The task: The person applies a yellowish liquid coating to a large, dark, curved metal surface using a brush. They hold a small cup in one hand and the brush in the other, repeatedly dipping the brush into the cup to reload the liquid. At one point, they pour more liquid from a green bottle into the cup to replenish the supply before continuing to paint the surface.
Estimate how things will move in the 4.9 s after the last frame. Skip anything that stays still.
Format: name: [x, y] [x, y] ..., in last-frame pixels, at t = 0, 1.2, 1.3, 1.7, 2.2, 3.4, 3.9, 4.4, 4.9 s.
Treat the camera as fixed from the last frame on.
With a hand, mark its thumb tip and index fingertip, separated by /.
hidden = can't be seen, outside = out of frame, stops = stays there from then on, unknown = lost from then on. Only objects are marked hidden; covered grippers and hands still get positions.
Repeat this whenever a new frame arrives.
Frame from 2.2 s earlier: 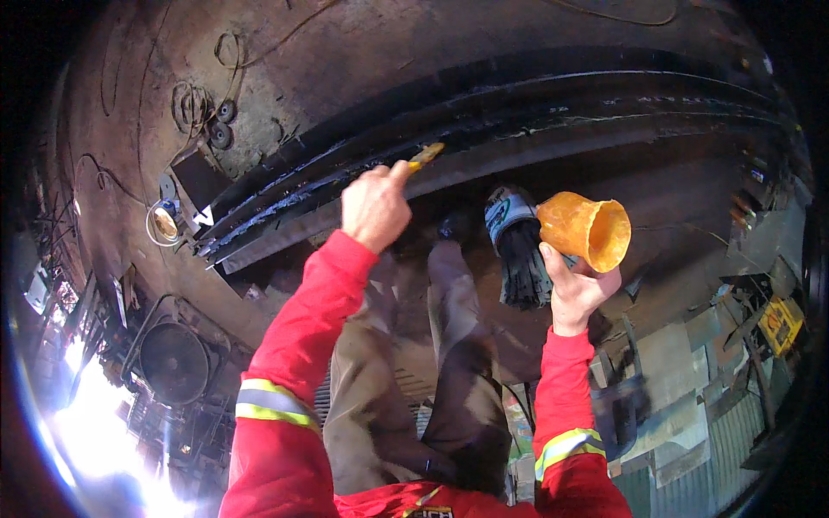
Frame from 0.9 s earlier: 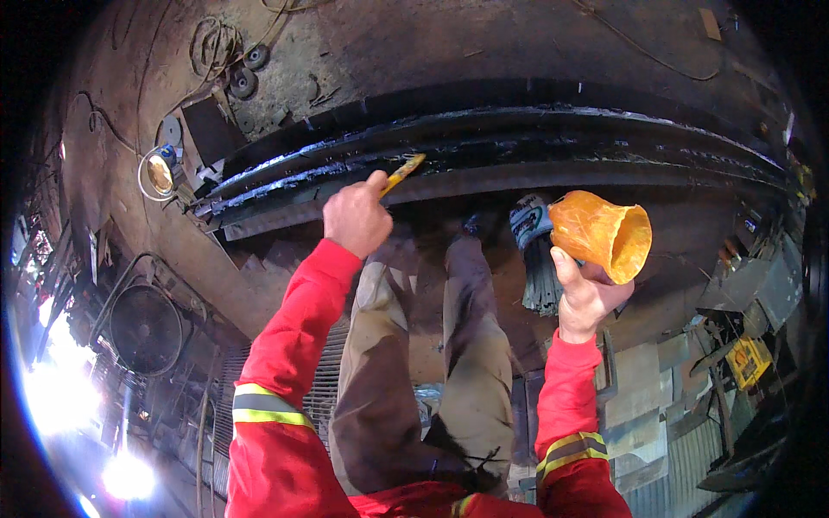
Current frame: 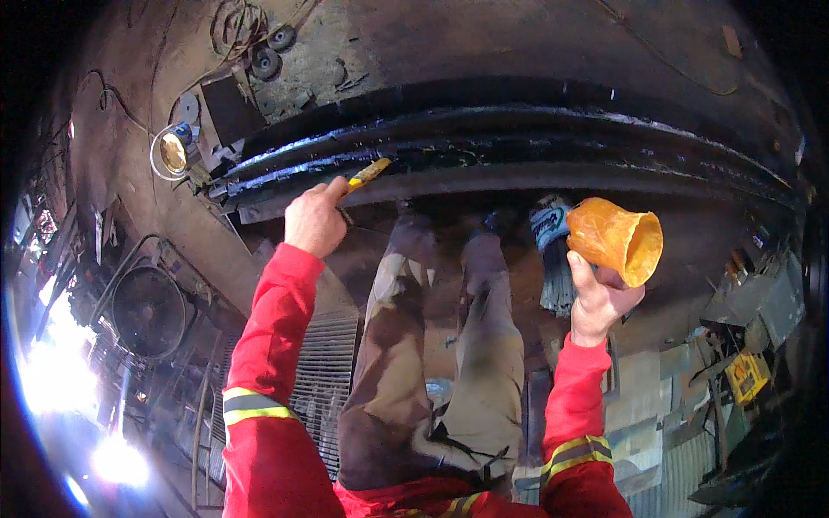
yellow paintbrush: [361, 177] [437, 174] [442, 176] [402, 164] [476, 164] [507, 162] [560, 152] [583, 159] [567, 163]
orange-stained plastic cup: [615, 240] [624, 254] [627, 258] [635, 263] [652, 272] [669, 280] stops
left hand: [332, 210]/[343, 194] [408, 200]/[418, 180] [402, 196]/[414, 177] [376, 185]/[385, 167] [448, 198]/[458, 177] [493, 190]/[500, 167] [542, 169]/[545, 151] [554, 181]/[568, 161] [543, 182]/[556, 162]
right hand: [569, 256]/[607, 231] [581, 265]/[618, 243] [585, 268]/[623, 247] [595, 271]/[629, 251] [616, 277]/[644, 262] [646, 286]/[664, 274] [652, 286]/[668, 275] [651, 287]/[668, 276] [643, 284]/[663, 271]

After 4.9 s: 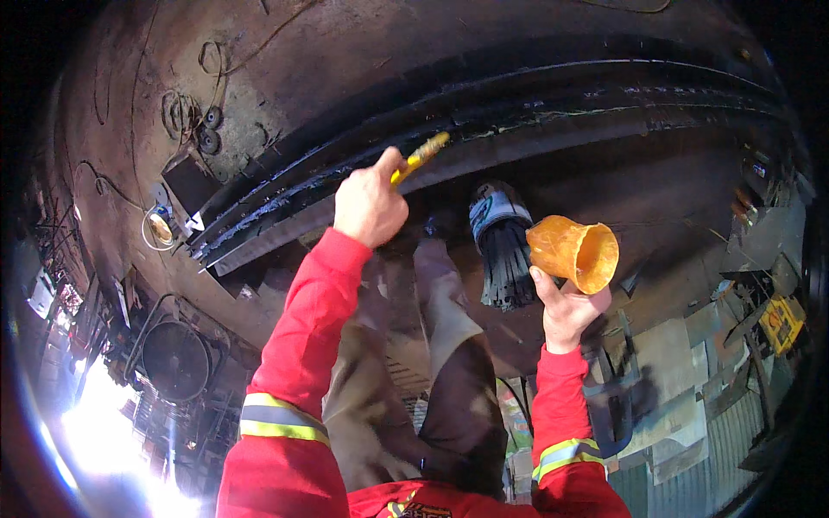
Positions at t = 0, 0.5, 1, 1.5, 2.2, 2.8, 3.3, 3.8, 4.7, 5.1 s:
yellow paintbrush: [416, 161] [376, 172] [422, 246] [441, 273] [396, 258] [335, 285] [407, 282] [523, 344] [402, 141] [408, 147]
orange-stained plastic cup: [573, 253] [549, 243] [474, 215] [485, 245] [498, 229] [506, 229] [554, 266] [671, 335] [634, 342] [628, 324]
left hand: [391, 190]/[402, 164] [355, 198]/[359, 175] [355, 272]/[381, 240] [387, 285]/[393, 259] [312, 286]/[334, 258] [236, 346]/[253, 275] [321, 315]/[353, 276] [455, 371]/[471, 334] [388, 161]/[387, 145] [398, 166]/[394, 153]
right hand: [532, 269]/[566, 244] [506, 261]/[543, 233] [474, 240]/[507, 201] [485, 262]/[525, 237] [475, 262]/[538, 239] [469, 262]/[540, 239] [499, 287]/[570, 274] [627, 337]/[668, 337] [600, 340]/[631, 336] [590, 325]/[629, 317]

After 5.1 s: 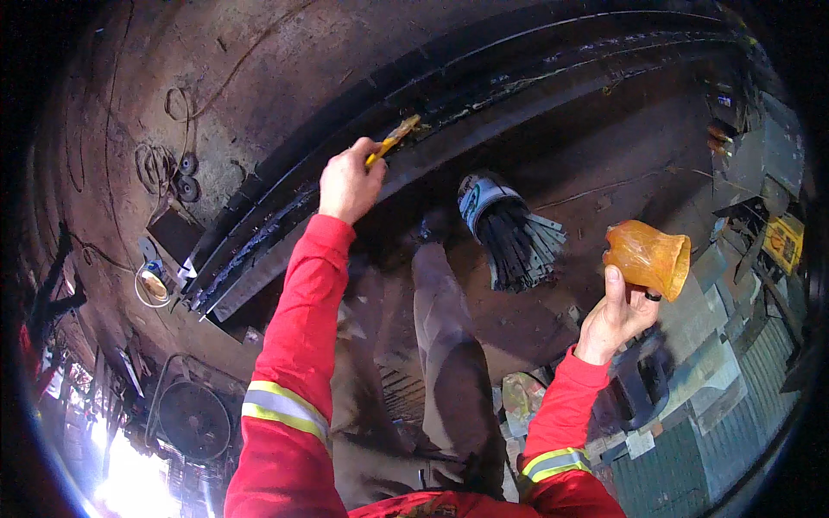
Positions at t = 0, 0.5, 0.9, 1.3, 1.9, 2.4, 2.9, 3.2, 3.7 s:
yellow paintbrush: [390, 141] [435, 146] [398, 143] [400, 125] [372, 162] [402, 146] [410, 166] [314, 245] [255, 268]
orange-stained plastic cup: [648, 258] [662, 257] [627, 215] [631, 207] [600, 204] [596, 205] [604, 199] [572, 183] [510, 223]
left hand: [384, 161]/[378, 149] [416, 163]/[411, 143] [392, 164]/[388, 148] [387, 146]/[384, 135] [361, 186]/[358, 173] [388, 171]/[383, 159] [395, 191]/[394, 176] [309, 271]/[305, 262] [250, 278]/[245, 273]
right hand: [611, 269]/[646, 251] [621, 253]/[622, 256] [600, 228]/[605, 222] [593, 229]/[617, 210] [562, 226]/[597, 196] [556, 229]/[593, 198] [569, 225]/[598, 197] [545, 219]/[572, 187] [480, 255]/[512, 223]

